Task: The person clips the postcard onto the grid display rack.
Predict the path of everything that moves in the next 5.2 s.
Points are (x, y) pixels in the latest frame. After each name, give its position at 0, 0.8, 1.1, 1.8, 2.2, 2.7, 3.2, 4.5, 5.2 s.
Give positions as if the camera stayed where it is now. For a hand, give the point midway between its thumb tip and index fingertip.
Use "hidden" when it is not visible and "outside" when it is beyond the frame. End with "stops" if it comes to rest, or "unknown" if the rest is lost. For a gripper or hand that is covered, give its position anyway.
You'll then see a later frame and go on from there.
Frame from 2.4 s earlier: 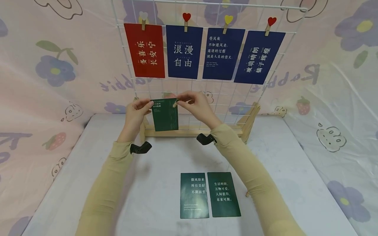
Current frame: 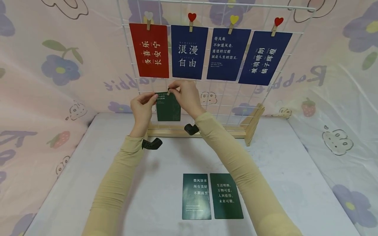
left hand: (157, 92) (156, 94) (155, 93) (158, 102) (167, 117) (174, 132) (180, 146) (185, 165) (185, 172)
right hand: (169, 88) (172, 86) (176, 88) (195, 97) (209, 105) (234, 122) (248, 140) (258, 183) (259, 193)

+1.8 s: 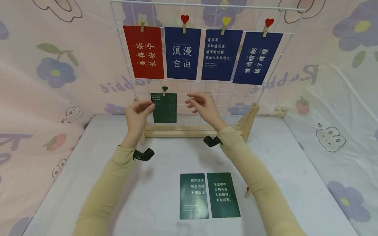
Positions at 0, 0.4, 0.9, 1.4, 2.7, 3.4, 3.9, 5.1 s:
wooden clip with red heart: (248, 192) (248, 192) (248, 192) (248, 192) (248, 192) (250, 191) (249, 191) (246, 184)
left hand: (153, 103) (163, 118) (170, 132) (176, 146) (182, 165) (182, 172) stops
right hand: (190, 97) (204, 105) (229, 121) (243, 139) (254, 181) (255, 191) (254, 192) (252, 183)

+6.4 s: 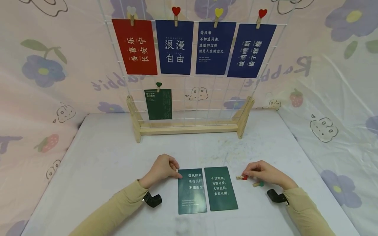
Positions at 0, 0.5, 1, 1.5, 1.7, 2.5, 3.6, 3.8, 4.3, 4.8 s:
green postcard with three large text lines: (192, 191) (192, 191) (192, 191) (190, 187) (189, 182) (184, 167) (182, 160) (182, 159) (181, 154) (183, 146)
wooden clip with red heart: (242, 178) (242, 177) (242, 177) (243, 177) (242, 177) (242, 177) (241, 176) (242, 174) (239, 160) (232, 145)
left hand: (181, 175) (181, 175) (181, 175) (179, 171) (178, 167) (175, 151) (172, 146) (172, 145) (173, 140) (174, 132)
right hand: (247, 176) (246, 175) (247, 175) (247, 175) (247, 177) (246, 179) (246, 178) (246, 177) (243, 163) (236, 147)

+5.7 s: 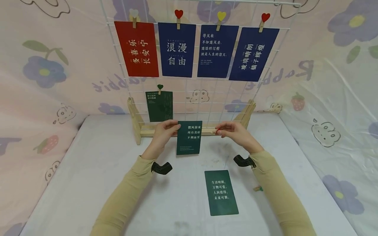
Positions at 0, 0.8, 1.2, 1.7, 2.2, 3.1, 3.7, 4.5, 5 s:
green postcard with three large text lines: (189, 138) (193, 131) (192, 123) (193, 113) (193, 109) stops
wooden clip with red heart: (217, 131) (211, 121) (208, 111) (205, 102) (202, 97) (200, 90) (198, 91) (195, 91) (194, 90)
left hand: (180, 124) (184, 119) (183, 111) (183, 102) (184, 98) (185, 93) stops
right hand: (219, 130) (214, 118) (212, 108) (209, 100) (207, 94) (203, 86) (201, 87) (196, 88) (197, 87)

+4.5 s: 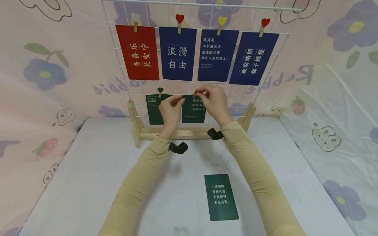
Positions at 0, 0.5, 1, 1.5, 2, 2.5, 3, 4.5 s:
left hand: (185, 96) (184, 97) (183, 97) (182, 98) (184, 110) (190, 129) (193, 144) (206, 171)
right hand: (197, 91) (197, 90) (200, 92) (206, 93) (213, 105) (228, 118) (241, 131) (252, 151)

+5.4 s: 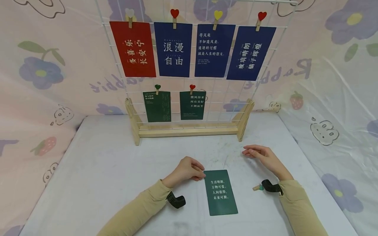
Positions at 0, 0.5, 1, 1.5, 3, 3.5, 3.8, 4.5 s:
green postcard with four text lines: (220, 192) (221, 193) (221, 192) (221, 192) (206, 169) stops
left hand: (207, 175) (207, 176) (208, 176) (207, 177) (195, 156) stops
right hand: (249, 150) (250, 150) (251, 151) (252, 151) (266, 166) (263, 180) (262, 184) (263, 185)

